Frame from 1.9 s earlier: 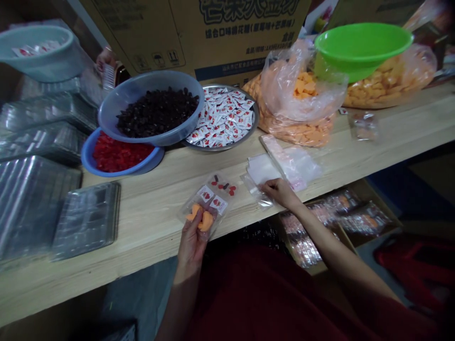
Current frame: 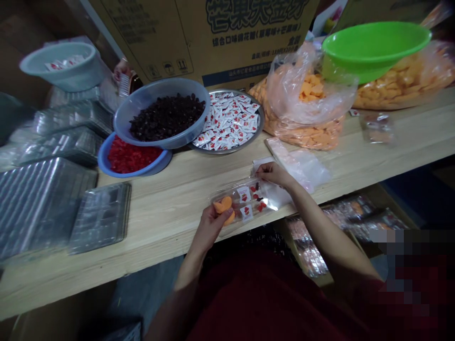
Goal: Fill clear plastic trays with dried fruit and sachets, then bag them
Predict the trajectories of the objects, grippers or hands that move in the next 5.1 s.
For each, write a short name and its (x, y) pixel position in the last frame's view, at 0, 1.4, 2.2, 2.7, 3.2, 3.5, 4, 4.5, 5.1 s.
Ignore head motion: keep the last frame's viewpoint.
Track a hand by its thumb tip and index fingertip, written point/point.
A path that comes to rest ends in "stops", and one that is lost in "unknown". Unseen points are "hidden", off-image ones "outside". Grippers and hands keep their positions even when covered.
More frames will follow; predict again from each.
clear tray of fruit and sachets: (240, 203) (229, 208) (229, 207) (244, 202) (242, 206) (241, 206) (239, 204) (249, 200) (260, 195)
small clear plastic bag: (272, 189) (271, 189) (271, 194) (276, 188) (274, 190) (273, 191) (268, 194) (262, 194) (257, 195)
left hand: (234, 210)/(232, 201) (222, 212)/(218, 205) (222, 215)/(219, 211) (238, 218)/(232, 210) (237, 216)/(234, 207) (234, 213)/(232, 204) (232, 207)/(233, 209) (242, 204)/(242, 206) (233, 199)/(244, 201)
right hand: (256, 176)/(260, 178) (264, 182)/(263, 181) (260, 187)/(263, 188) (259, 176)/(264, 176) unknown

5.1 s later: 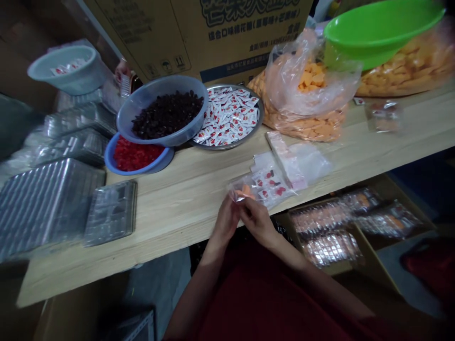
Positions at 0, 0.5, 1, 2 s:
clear tray of fruit and sachets: (259, 188) (256, 194) (269, 198) outside
small clear plastic bag: (257, 189) (252, 197) (261, 194) outside
left hand: (233, 192)/(244, 195) (226, 200)/(228, 204) (242, 202)/(229, 178) (296, 208)/(294, 202)
right hand: (241, 209)/(235, 208) (231, 233)/(228, 206) (268, 207)/(253, 198) outside

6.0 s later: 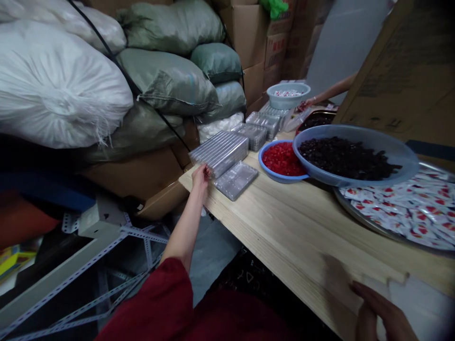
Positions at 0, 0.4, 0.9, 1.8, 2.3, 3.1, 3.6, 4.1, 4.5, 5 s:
clear plastic compartment tray: (205, 159) (200, 168) (270, 211) (315, 248) (320, 250) stops
left hand: (207, 162)/(205, 167) (200, 168)/(199, 171) (252, 204)/(251, 208) (290, 155)/(285, 154) (328, 159)/(333, 148) (359, 261)/(360, 255) (287, 164)/(285, 165) (287, 163)/(284, 162) (321, 152)/(324, 149) (338, 146)/(342, 145)
right hand: (358, 301)/(350, 283) (342, 290)/(335, 279) (311, 256)/(305, 237) (354, 284)/(362, 268) (355, 291)/(350, 274) (359, 302)/(352, 284) (322, 282)/(322, 271) (331, 290)/(331, 277) (329, 290)/(331, 278) (340, 297)/(341, 287)

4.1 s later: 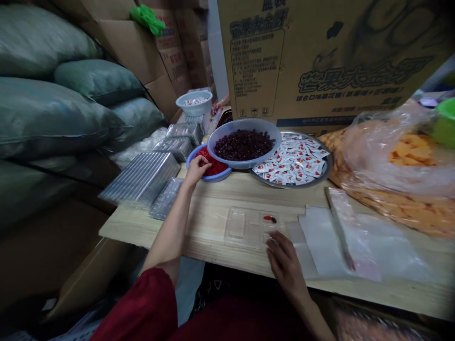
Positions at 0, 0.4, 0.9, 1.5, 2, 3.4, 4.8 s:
red dried fruit piece: (210, 165) hidden hidden hidden (266, 228) stops
dark dried fruit piece: hidden hidden (231, 135) (272, 229) stops
clump of red dried fruit: hidden hidden hidden hidden hidden (262, 228) (270, 241)
left hand: (211, 164)/(208, 164) (226, 148)/(228, 144) (232, 140)/(235, 138) (273, 229)/(278, 224) (215, 169)/(211, 166) (269, 233)/(271, 233) (250, 218)/(254, 219)
right hand: (270, 251)/(266, 242) (269, 252)/(266, 242) (275, 252)/(272, 245) (280, 249)/(275, 240) (277, 248)/(273, 240) (284, 249)/(279, 240) (284, 166)/(281, 166)

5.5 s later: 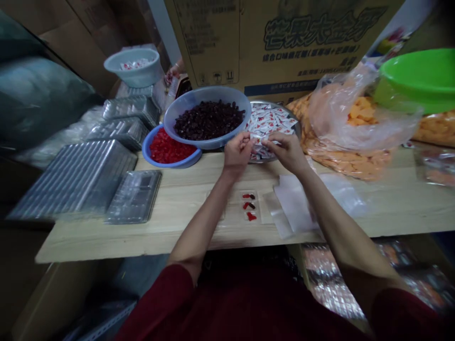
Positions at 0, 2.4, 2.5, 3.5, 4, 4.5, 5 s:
white and red sachet: (252, 140) (238, 195) stops
white and red sachet: (260, 143) (237, 211) stops
orange mango piece: hidden hidden hidden hidden hidden (404, 95) (243, 198)
orange mango piece: hidden hidden hidden hidden hidden (414, 93) (251, 203)
left hand: (259, 138)/(256, 136) (229, 210)/(231, 207) (229, 211)/(231, 208) (232, 205)/(233, 200) (236, 204)/(236, 200) (228, 203)/(228, 199) (243, 200)/(238, 195)

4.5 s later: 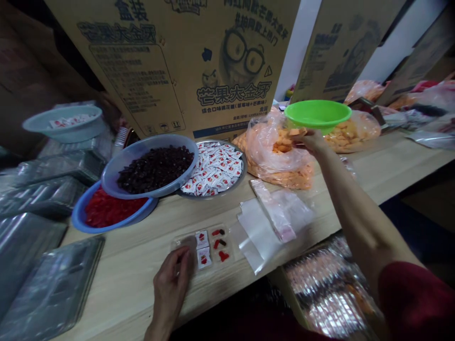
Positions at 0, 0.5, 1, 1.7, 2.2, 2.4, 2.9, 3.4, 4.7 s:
orange mango piece: (296, 134) (199, 246) (186, 262) (180, 252) (173, 255) stops
orange mango piece: (301, 132) (211, 250) (197, 249) (204, 250) (197, 252) (189, 261) (185, 256) (183, 265) (176, 271)
left hand: (189, 255)/(190, 249) (200, 249)/(197, 243) (195, 265)/(190, 256) (186, 253)/(182, 249) (184, 254)/(189, 253) (185, 259)/(185, 254) (182, 258)/(186, 255) (175, 265)/(181, 259) (88, 282)/(82, 269)
right hand: (290, 140)/(290, 138) (211, 250)/(199, 239) (200, 254)/(201, 242) (204, 254)/(206, 243) (199, 260)/(199, 248) (194, 267)/(191, 252) (189, 258)/(188, 246) (192, 256)/(183, 254) (232, 242)/(228, 238)

